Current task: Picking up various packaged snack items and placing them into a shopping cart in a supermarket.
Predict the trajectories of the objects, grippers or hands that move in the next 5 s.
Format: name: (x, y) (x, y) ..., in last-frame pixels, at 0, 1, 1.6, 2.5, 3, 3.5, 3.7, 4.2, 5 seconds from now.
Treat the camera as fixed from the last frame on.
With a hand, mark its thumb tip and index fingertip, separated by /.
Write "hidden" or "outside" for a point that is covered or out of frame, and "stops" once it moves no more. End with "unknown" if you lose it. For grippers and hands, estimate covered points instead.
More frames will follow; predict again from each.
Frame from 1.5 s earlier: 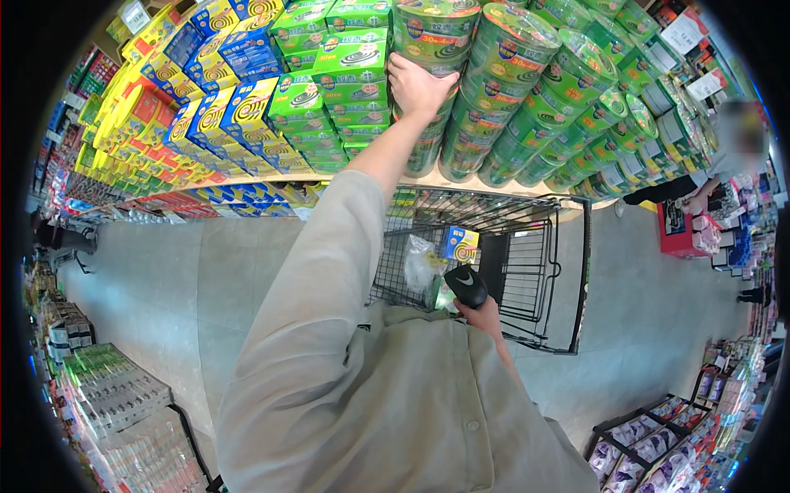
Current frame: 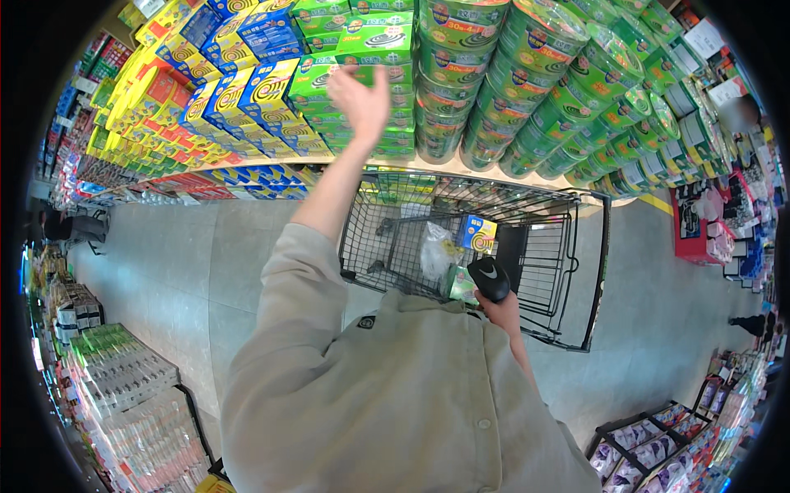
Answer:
green mosquito coil box: (464, 285) (464, 285) (464, 285) (466, 293) (466, 295) (470, 296) (469, 296) (454, 275) (428, 271)
black handheld barcode scanner: (489, 277) (470, 283) (474, 319) (494, 358) (494, 354) (491, 346) (489, 344) (487, 337) (491, 319)
left hand: (383, 68)/(351, 67) (396, 154)/(386, 150) (412, 287)/(404, 282) (463, 292)/(449, 285) (462, 288)/(443, 283) (463, 302)/(456, 274) (464, 298)/(456, 274) (455, 273)/(434, 262) (410, 272)/(394, 270)
right hand: (476, 293)/(483, 292) (458, 298)/(466, 297) (463, 333)/(476, 329) (482, 370)/(488, 364) (480, 363)/(488, 354) (486, 354)/(492, 341) (487, 351)/(492, 339) (489, 351)/(493, 339) (488, 333)/(498, 326)

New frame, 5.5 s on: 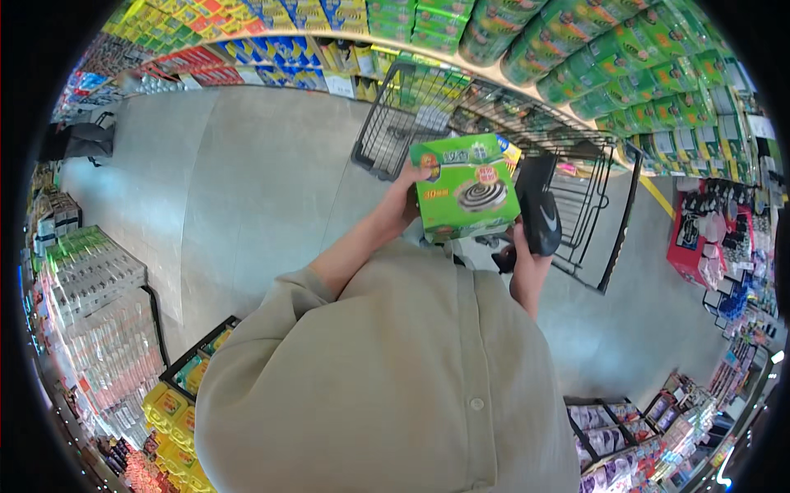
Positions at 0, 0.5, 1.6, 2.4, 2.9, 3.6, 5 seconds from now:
green mosquito coil box: (465, 186) (351, 209) (328, 201) (384, 105) (392, 96) (439, 142) (353, 87)
black handheld barcode scanner: (541, 219) (460, 226) (472, 182) (501, 147) (479, 178) (528, 167) (448, 121)
left hand: (428, 168)/(441, 168) (322, 195)/(359, 188) (289, 167)/(361, 138) (327, 117)/(346, 103) (366, 108)/(375, 113) (405, 145)/(382, 143) (326, 86)/(359, 90)
right hand: (517, 225)/(525, 214) (432, 246)/(439, 226) (452, 205)/(462, 184) (485, 165)/(488, 156) (473, 204)/(479, 182) (503, 177)/(507, 171) (426, 134)/(434, 126)

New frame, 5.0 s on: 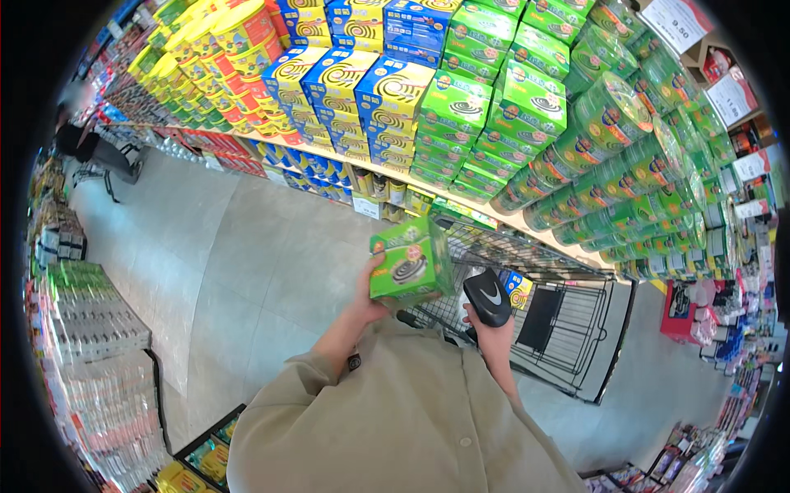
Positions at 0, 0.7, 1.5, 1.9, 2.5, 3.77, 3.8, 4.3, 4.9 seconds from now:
green mosquito coil box: (410, 263) (421, 104) (471, 77) stops
black handheld barcode scanner: (488, 296) (464, 319) (471, 330) (471, 326) hidden (460, 314) (461, 316) (448, 322) (445, 384)
left hand: (383, 255)/(409, 255) (388, 85)/(411, 91) (463, 47)/(463, 61) (478, 71)/(465, 45) (476, 72)/(463, 48) (465, 98)/(484, 69) (466, 98)/(485, 69) (428, 250)/(434, 222) (388, 323)/(403, 288)
right hand: (470, 309)/(475, 299) (443, 326)/(447, 322) (450, 332)/(456, 328) (449, 329)/(454, 326) unknown

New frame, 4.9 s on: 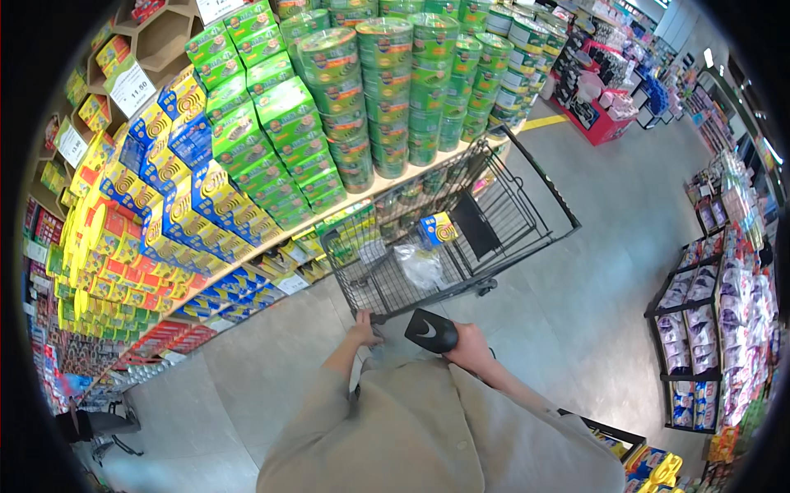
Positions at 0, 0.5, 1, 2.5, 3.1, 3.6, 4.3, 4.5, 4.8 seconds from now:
black handheld barcode scanner: (432, 330) (507, 349) (506, 319) (481, 294) (455, 312) (407, 339) (348, 366) stops
black wire shopping cart: (447, 234) (457, 240) (445, 239) (421, 278) (382, 315) (340, 329) (304, 325) (300, 324) (303, 330)
left hand: (380, 340)/(366, 306) (381, 338)/(361, 308) (384, 336)/(365, 317) (408, 383)/(374, 365) (374, 396)/(351, 375) (327, 401)/(309, 387) (279, 404)/(263, 397) (276, 396)/(260, 394) (303, 355)/(294, 351)
right hand: (441, 346)/(441, 329) (501, 363)/(509, 355) (501, 336)/(507, 329) (487, 305)/(491, 293) (458, 330)/(466, 315) (410, 357)/(420, 342) (358, 371)/(359, 362) (357, 373)/(360, 363) (350, 376)/(359, 365)

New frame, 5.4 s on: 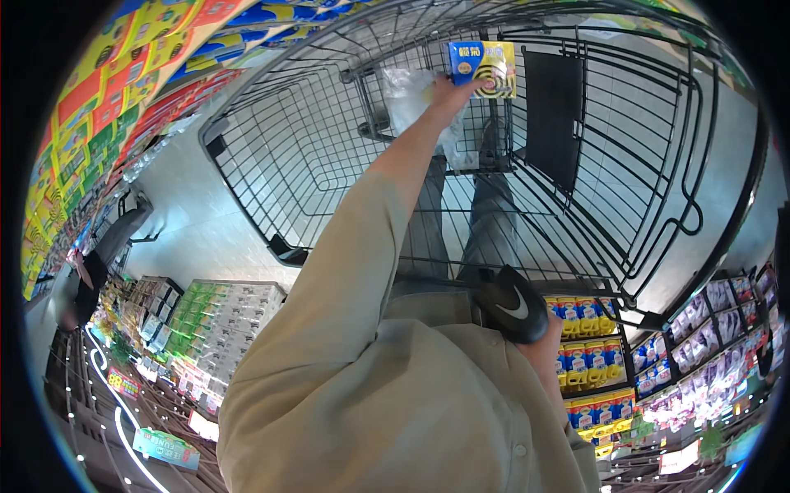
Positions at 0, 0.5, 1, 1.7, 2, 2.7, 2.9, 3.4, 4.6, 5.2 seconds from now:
blue and yellow mosquito coil box: (483, 69) (479, 69) (471, 70) (403, 119) (415, 157) (401, 133) (393, 135) (378, 172) (370, 112) hidden
black handheld barcode scanner: (513, 304) (527, 310) (529, 314) (581, 302) (570, 292) (578, 345) (573, 366) (544, 375) (460, 315) (415, 323)
left hand: (483, 84)/(450, 80) (484, 51)/(457, 65) (464, 45)/(472, 63) (302, 194)/(368, 167) (312, 261)/(378, 226) (325, 290)/(367, 263) (321, 323)/(367, 298) (316, 328)/(352, 292) (255, 268)/(306, 223) unknown
right hand: (504, 323)/(518, 294) (515, 328)/(533, 297) (518, 330)/(536, 303) (553, 321)/(577, 292) (543, 315)/(568, 285) (554, 359)/(577, 334) (551, 380)/(573, 355) (533, 392)/(551, 362) (444, 335)/(463, 308) (399, 338)/(420, 316)

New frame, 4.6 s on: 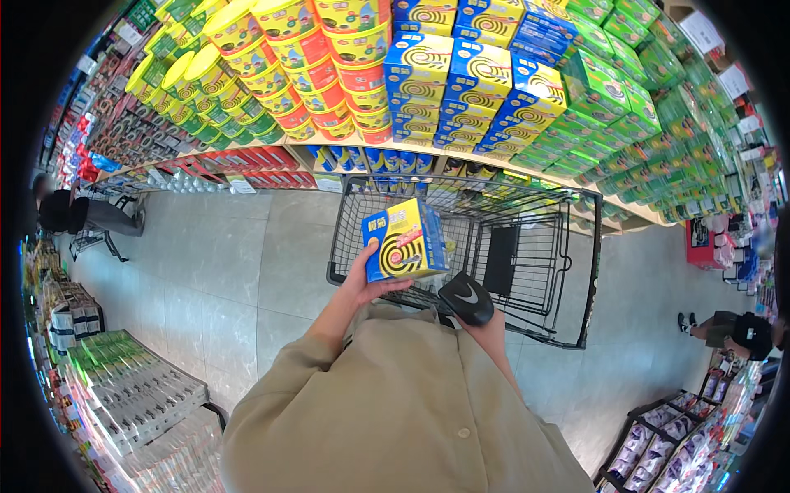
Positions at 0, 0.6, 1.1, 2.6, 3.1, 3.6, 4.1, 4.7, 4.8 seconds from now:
blue and yellow mosquito coil box: (404, 242) (416, 100) (429, 41) (427, 34) stops
black handheld barcode scanner: (467, 299) (447, 294) (461, 296) (463, 293) (465, 296) (466, 303) (459, 310) (443, 306) (444, 312)
left hand: (376, 242)/(400, 244) (394, 90)/(410, 102) (414, 22)/(423, 36) (418, 17)/(405, 44) (415, 17)/(410, 48) (412, 20)/(407, 50) (406, 207)/(399, 212) (377, 291)/(364, 279) (377, 295)/(362, 280)
right hand: (456, 316)/(467, 299) (434, 309)/(449, 293) (446, 312)/(462, 295) (448, 306)/(465, 291) (451, 308)/(464, 297) (451, 317)/(469, 304) (442, 323)/(458, 310) (430, 326)/(443, 311) (432, 330)/(445, 315)

